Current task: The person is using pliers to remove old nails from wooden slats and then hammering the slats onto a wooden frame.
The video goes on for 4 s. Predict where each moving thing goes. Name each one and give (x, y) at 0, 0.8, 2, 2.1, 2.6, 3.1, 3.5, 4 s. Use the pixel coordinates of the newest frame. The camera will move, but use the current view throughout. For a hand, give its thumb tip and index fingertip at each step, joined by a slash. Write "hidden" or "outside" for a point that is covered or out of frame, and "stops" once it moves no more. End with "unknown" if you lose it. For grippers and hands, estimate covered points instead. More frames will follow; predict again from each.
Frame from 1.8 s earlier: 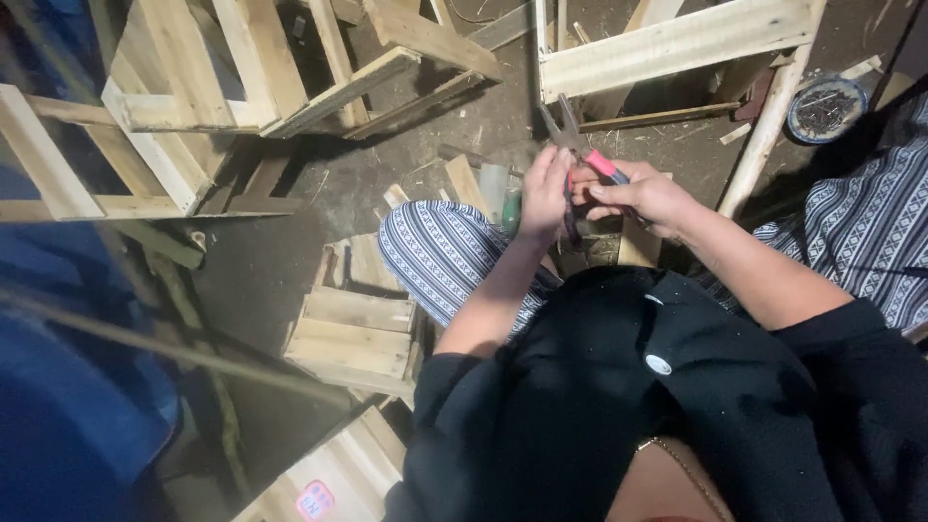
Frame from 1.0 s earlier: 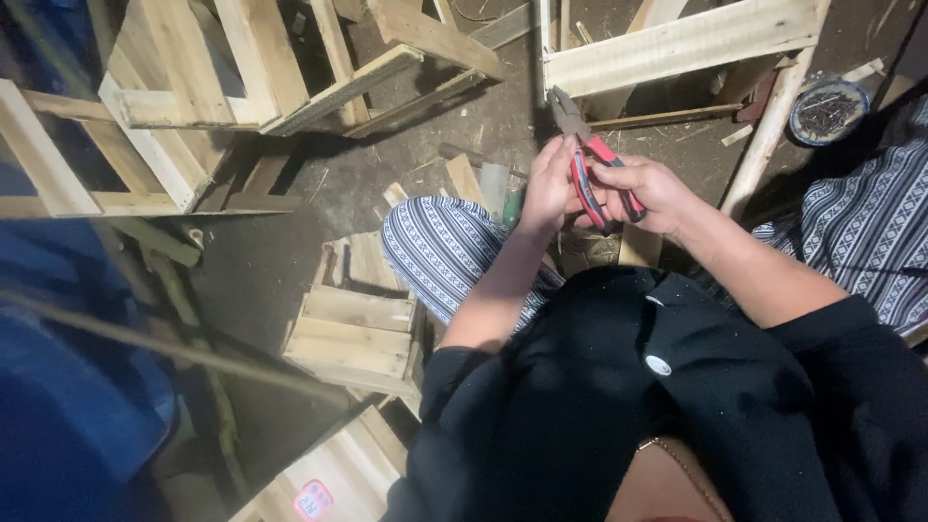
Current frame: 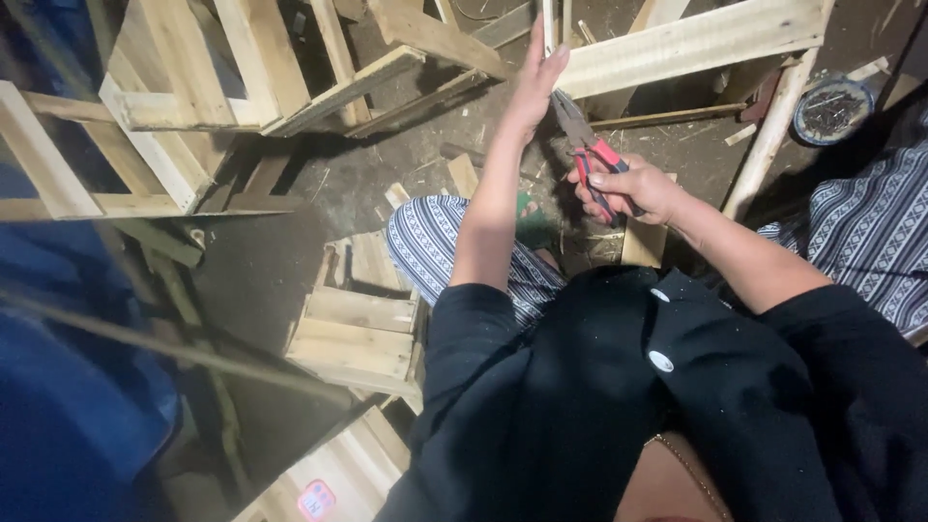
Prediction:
red-handled pliers: (590, 151) (599, 157) (588, 153) (588, 152) (595, 147) (593, 144) (593, 147) (586, 173)
left hand: (567, 51)/(540, 13) (515, 93)/(508, 84) (585, 158)/(583, 174) (585, 158)/(584, 175) (537, 79)/(529, 72) (573, 51)/(544, 7) stops
right hand: (593, 181)/(576, 174) (602, 194)/(602, 191) (598, 164)/(589, 176) (600, 165)/(590, 176) (605, 168)/(574, 172) (597, 182)/(580, 177) (595, 186)/(582, 177) (597, 197)/(604, 194)

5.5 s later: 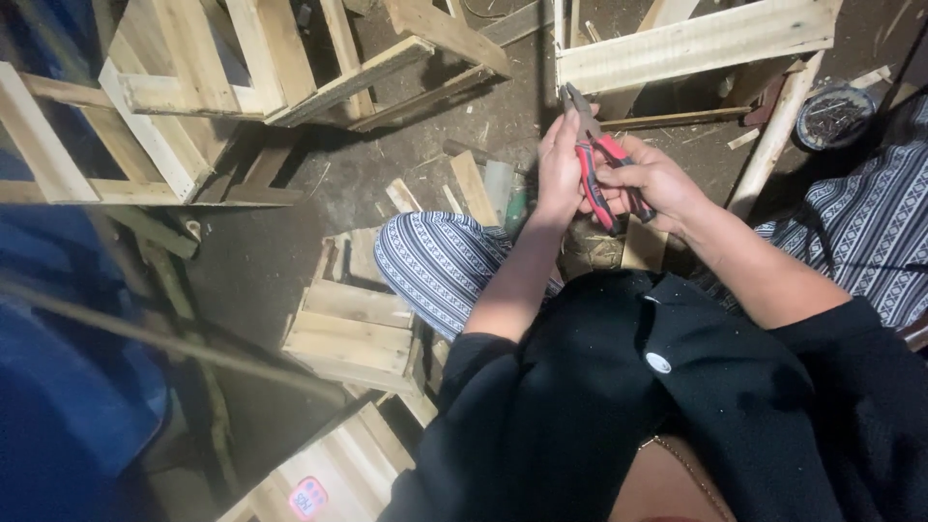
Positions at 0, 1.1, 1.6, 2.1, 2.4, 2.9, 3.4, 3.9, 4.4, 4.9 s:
red-handled pliers: (597, 149) (598, 154) (588, 170) (593, 164) (599, 158) (598, 155) (601, 151) (599, 157) (597, 153) (608, 163)
left hand: (572, 110)/(589, 105) (590, 51)/(554, 5) (589, 50)/(555, 3) (523, 106)/(522, 107) (570, 140)/(578, 153) (574, 140)/(580, 156) (545, 77)/(537, 73) (587, 62)/(555, 18) (590, 60)/(557, 20) (557, 66)/(548, 44)
right hand: (605, 171)/(604, 155) (600, 193)/(585, 183) (600, 201)/(597, 194) (605, 197)/(591, 186) (604, 185)/(600, 181) (600, 179)/(598, 181) (604, 177)/(575, 177) (601, 188)/(585, 184) (606, 188)/(602, 181) (607, 198)/(598, 190)

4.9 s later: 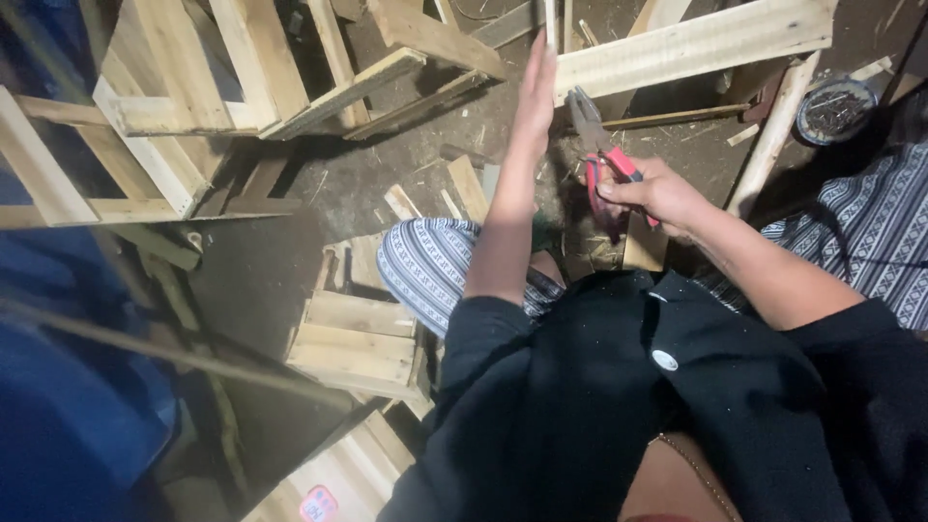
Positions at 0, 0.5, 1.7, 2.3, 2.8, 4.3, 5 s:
red-handled pliers: (603, 157) (595, 150) (600, 151) (602, 150) (602, 166) (621, 121) (610, 122)
left hand: (550, 57)/(541, 33) (559, 125)/(567, 126) (564, 45)/(536, 8) (585, 48)/outside (558, 40)/(546, 8) (559, 81)/(568, 61) (570, 78)/(567, 61)
right hand: (603, 192)/(594, 184) (598, 175)/(594, 177) (605, 169)/(575, 168) (603, 187)/(591, 178) (609, 196)/(614, 190) (640, 145)/(621, 127) (626, 142)/(608, 129)

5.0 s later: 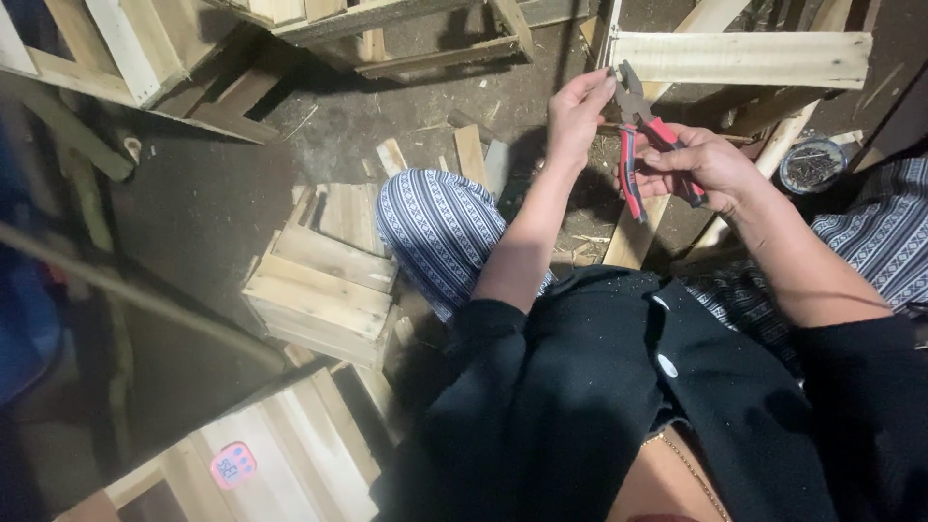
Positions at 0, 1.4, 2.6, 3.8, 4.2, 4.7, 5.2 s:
red-handled pliers: (644, 135) (632, 154) (656, 154) (706, 76) (708, 71) (720, 77) (724, 78)
left hand: (611, 86)/(609, 71) (628, 54)/outside (588, 76)/(579, 51) (612, 80)/(605, 53) (633, 67)/(609, 41) (627, 73)/(621, 62) (628, 80)/(615, 52)
right hand: (655, 157)/(638, 141) (627, 183)/(610, 178) (647, 189)/(646, 185) (713, 69)/(708, 58) (727, 51)/(724, 49) (738, 62)/(715, 59) (742, 62)/(720, 58)

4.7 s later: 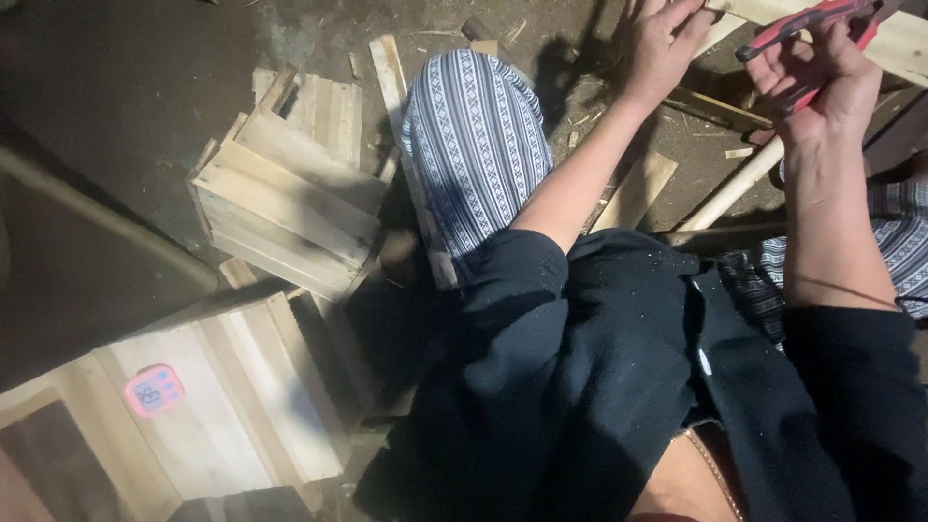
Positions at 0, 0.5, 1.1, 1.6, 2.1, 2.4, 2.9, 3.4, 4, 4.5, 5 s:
red-handled pliers: (819, 39) (824, 41) (826, 29) (829, 21) (840, 16) (837, 18) (808, 45) (664, 116) (663, 122) (674, 121) (654, 130)
left hand: (710, 15)/outside (709, 23)/outside (710, 22)/outside (709, 21)/outside (705, 8)/outside (693, 7)/outside (672, 16)/(675, 1) (645, 61)/(639, 66) (627, 79)/(631, 73) (704, 8)/outside (694, 21)/outside
right hand: (848, 25)/(821, 15) (853, 25)/(828, 15) (843, 16)/(822, 7) (834, 17)/(830, 4) (822, 20)/(826, 15) (820, 22)/(822, 12) (783, 59)/(781, 50) (666, 140)/(656, 128) (674, 136)/(665, 133) (667, 140)/(642, 140) (645, 157)/(631, 151)

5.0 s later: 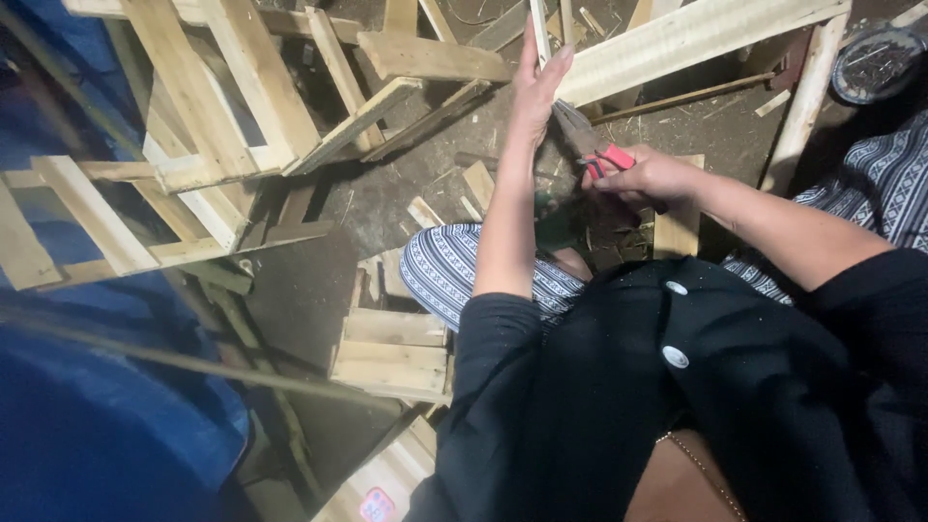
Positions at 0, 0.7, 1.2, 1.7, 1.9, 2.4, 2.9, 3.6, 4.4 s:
left hand: (575, 57)/(533, 14) (572, 57)/(535, 18) (562, 59)/(533, 27) (539, 105)/(537, 83) (541, 122)/(537, 116) (545, 139)/(552, 141) (549, 127)/(578, 126) (540, 104)/(591, 107) (538, 99)/(566, 101)
right hand: (604, 186)/(590, 187) (604, 203)/(579, 198) (590, 196)/(578, 192) (590, 195)/(586, 187) (588, 196)/(586, 178) (592, 197)/(590, 183) (587, 189)/(586, 176) (607, 172)/(580, 171) (611, 185)/(586, 182)

